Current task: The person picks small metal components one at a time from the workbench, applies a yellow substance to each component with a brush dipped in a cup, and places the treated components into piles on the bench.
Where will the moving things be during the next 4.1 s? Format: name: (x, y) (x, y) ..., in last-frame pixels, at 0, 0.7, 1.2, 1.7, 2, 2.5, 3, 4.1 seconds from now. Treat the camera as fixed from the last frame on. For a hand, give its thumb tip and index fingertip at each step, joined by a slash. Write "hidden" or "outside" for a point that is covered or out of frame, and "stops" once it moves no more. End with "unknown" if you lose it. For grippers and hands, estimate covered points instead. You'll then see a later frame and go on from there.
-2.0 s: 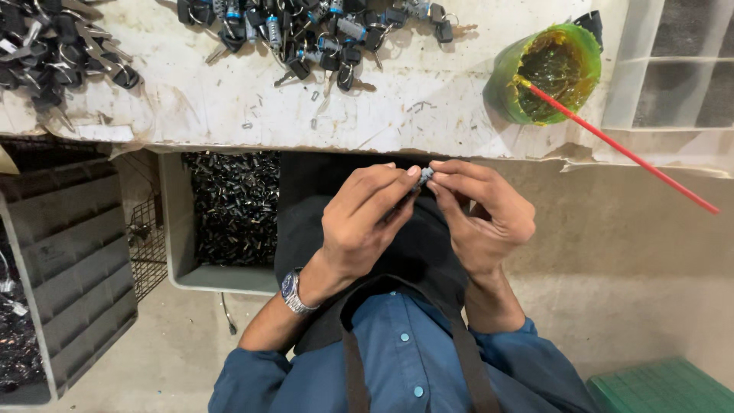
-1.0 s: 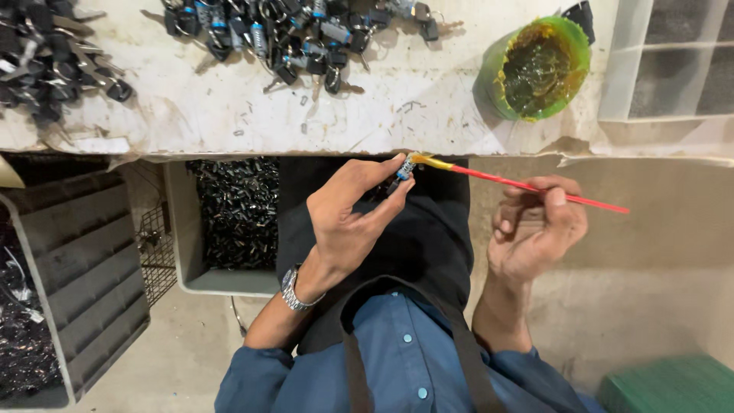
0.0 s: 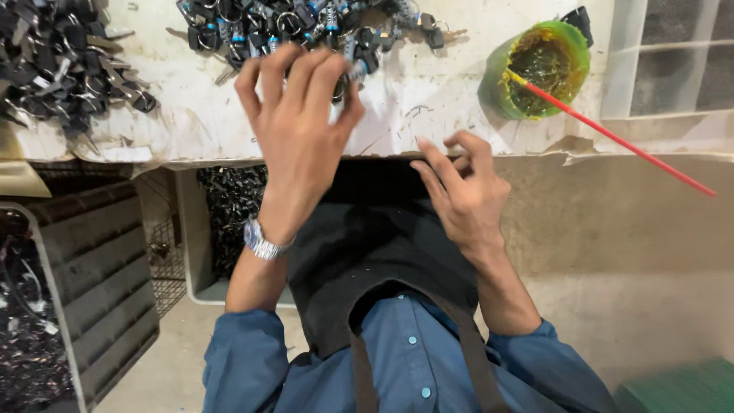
red-handled brush: (611, 135) (611, 135) (611, 135) (626, 154) (557, 178) (631, 163) (611, 141) (611, 141)
lock cylinder with keys: (350, 76) (411, 182) (428, 186) (419, 181) (424, 169) (384, 177) hidden hidden
left hand: (343, 88)/(337, 66) (411, 195)/(404, 163) (416, 196)/(419, 176) (420, 195)/(414, 167) (423, 183)/(414, 157) (379, 189)/(366, 168) (306, 109)/(310, 76) (424, 179)/(421, 146)
right hand: (418, 165)/(424, 146) (435, 183)/(437, 177) (432, 195)/(443, 185) (664, 181)/(626, 163) (608, 192)/(577, 185) (671, 201)/(635, 173) (438, 169)/(443, 163) (439, 169)/(445, 163)

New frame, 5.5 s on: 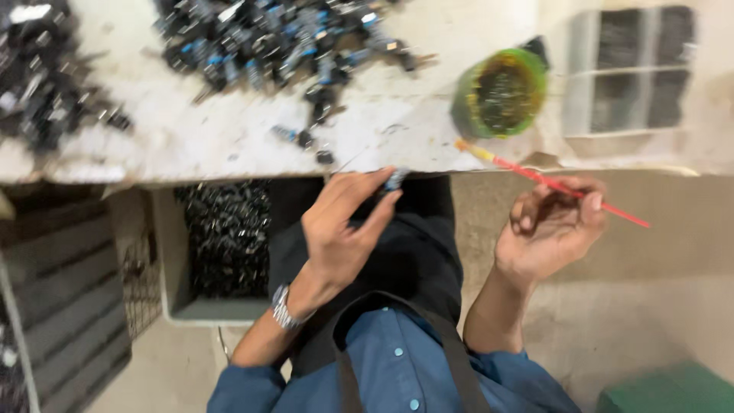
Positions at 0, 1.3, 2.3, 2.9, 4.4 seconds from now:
red-handled brush: (553, 185) (566, 156) (566, 156) (566, 156) (510, 198)
lock cylinder with keys: (294, 138) (294, 138) (394, 207) (397, 205) (393, 178)
left hand: (394, 194)/(387, 168) (286, 159)/(275, 128) (376, 206)/(403, 204) (383, 209)/(402, 200) (394, 192)/(382, 167)
right hand: (610, 201)/(570, 189) (422, 177)/(428, 167) (413, 204)/(423, 200) (411, 203)/(425, 198) (558, 209)/(535, 199)

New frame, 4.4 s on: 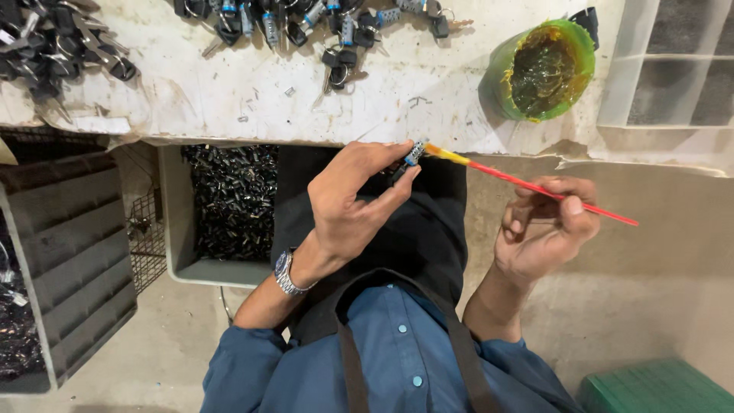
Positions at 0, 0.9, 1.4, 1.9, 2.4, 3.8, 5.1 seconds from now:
red-handled brush: (531, 186) (605, 147) (605, 147) (605, 147) (605, 147) (546, 174) (607, 145)
lock cylinder with keys: hidden hidden (316, 85) (416, 179) (419, 183) (406, 153) hidden
left hand: (411, 170)/(402, 142) (337, 147)/(330, 129) (320, 104)/(303, 82) (399, 179)/(418, 182) (402, 188)/(418, 184) (409, 168)/(398, 140) (350, 87)/(350, 50)
right hand: (579, 202)/(556, 189) (554, 146)/(545, 141) (404, 160)/(412, 113) (435, 186)/(447, 180) (430, 185)/(444, 180) (586, 202)/(564, 187) (436, 155)/(440, 147)

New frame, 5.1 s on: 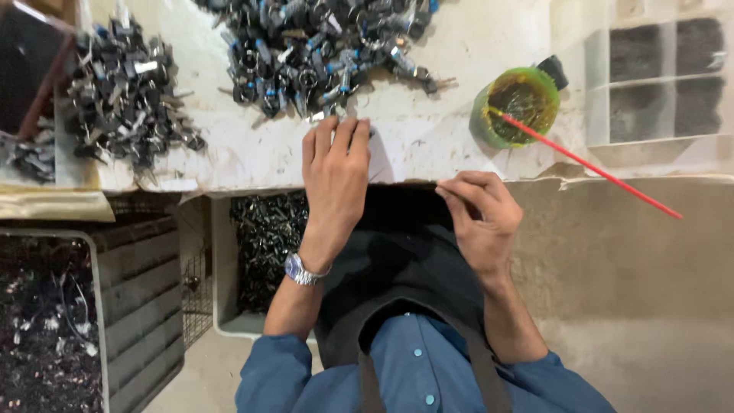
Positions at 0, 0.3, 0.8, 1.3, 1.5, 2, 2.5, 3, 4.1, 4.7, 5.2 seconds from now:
red-handled brush: (587, 164) (587, 164) (587, 164) (587, 164) (587, 164) (546, 195) (612, 187) (579, 162) (579, 162) (579, 162) (597, 174)
lock cylinder with keys: (365, 130) (411, 193) (420, 200) (427, 217) (415, 200) (405, 184) (399, 192) hidden hidden hidden hidden
left hand: (364, 144)/(362, 116) (402, 204)/(408, 180) (414, 216)/(409, 191) (425, 224)/(417, 182) (414, 211)/(400, 170) (411, 196)/(323, 159) (399, 214)/(314, 192) (397, 114)/(403, 79) (429, 199)/(421, 168) (421, 199)/(414, 181) (417, 194)/(418, 170)
right hand: (442, 191)/(444, 183) (438, 205)/(441, 196) (427, 207)/(436, 203) (443, 216)/(443, 206) (548, 177)/(563, 159) (590, 205)/(568, 199) (647, 208)/(610, 192) (430, 197)/(443, 168) (441, 193)/(446, 185) (439, 208)/(448, 198) (622, 187)/(605, 181)

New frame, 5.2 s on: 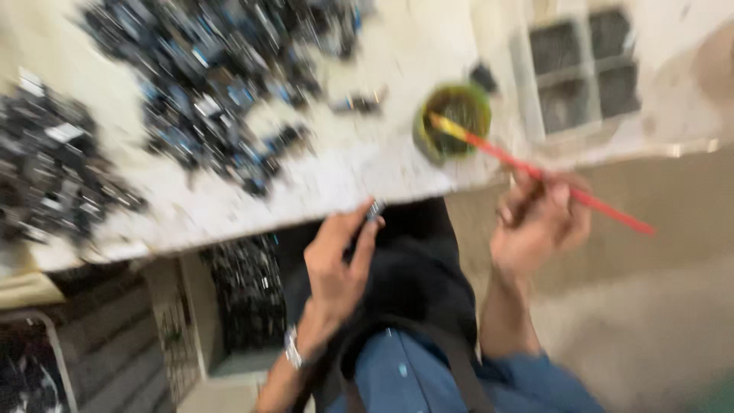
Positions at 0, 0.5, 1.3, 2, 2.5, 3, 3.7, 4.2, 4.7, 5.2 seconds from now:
red-handled brush: (541, 176) (477, 210) (538, 182) (539, 122) (540, 76) stops
lock cylinder with keys: (374, 211) (369, 219) (357, 208) (330, 171) (313, 148) hidden hidden hidden hidden hidden
lock cylinder with keys: hidden hidden hidden hidden (369, 153) (379, 153) (336, 164) (343, 167) (379, 173) (374, 172)
left hand: (372, 225)/(369, 201) (371, 226)/(361, 211) (359, 222)/(346, 206) unknown
right hand: (566, 187)/(550, 181) (513, 213)/(492, 212) (557, 194)/(541, 184) unknown

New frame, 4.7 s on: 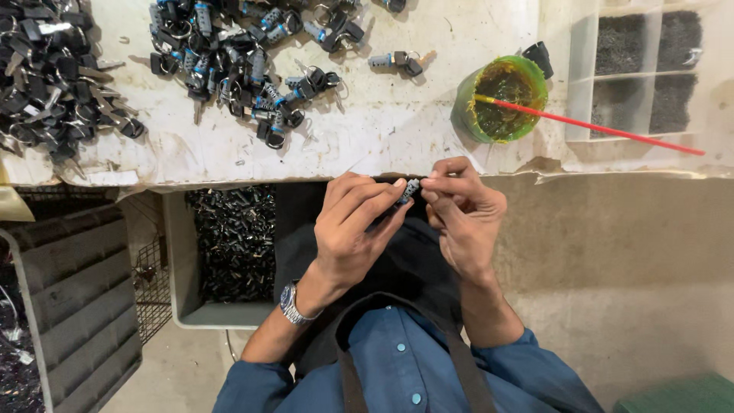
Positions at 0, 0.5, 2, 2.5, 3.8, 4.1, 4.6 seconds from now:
red-handled brush: (588, 126) (588, 126) (588, 126) (629, 162) (591, 156) stops
lock cylinder with keys: hidden hidden hidden hidden hidden (294, 130) (412, 212)
left hand: (405, 202)/(399, 184) (404, 203)/(398, 185) (407, 211)/(399, 189) (406, 209)/(394, 188) (307, 110)/(294, 84) (301, 150)/(281, 131) (398, 226)/(409, 202)
right hand: (429, 193)/(431, 184) (417, 190)/(424, 181) (588, 170)/(576, 165) (654, 166)/(622, 165) (399, 188)/(412, 147) (397, 195)/(396, 161) (424, 216)/(430, 210)

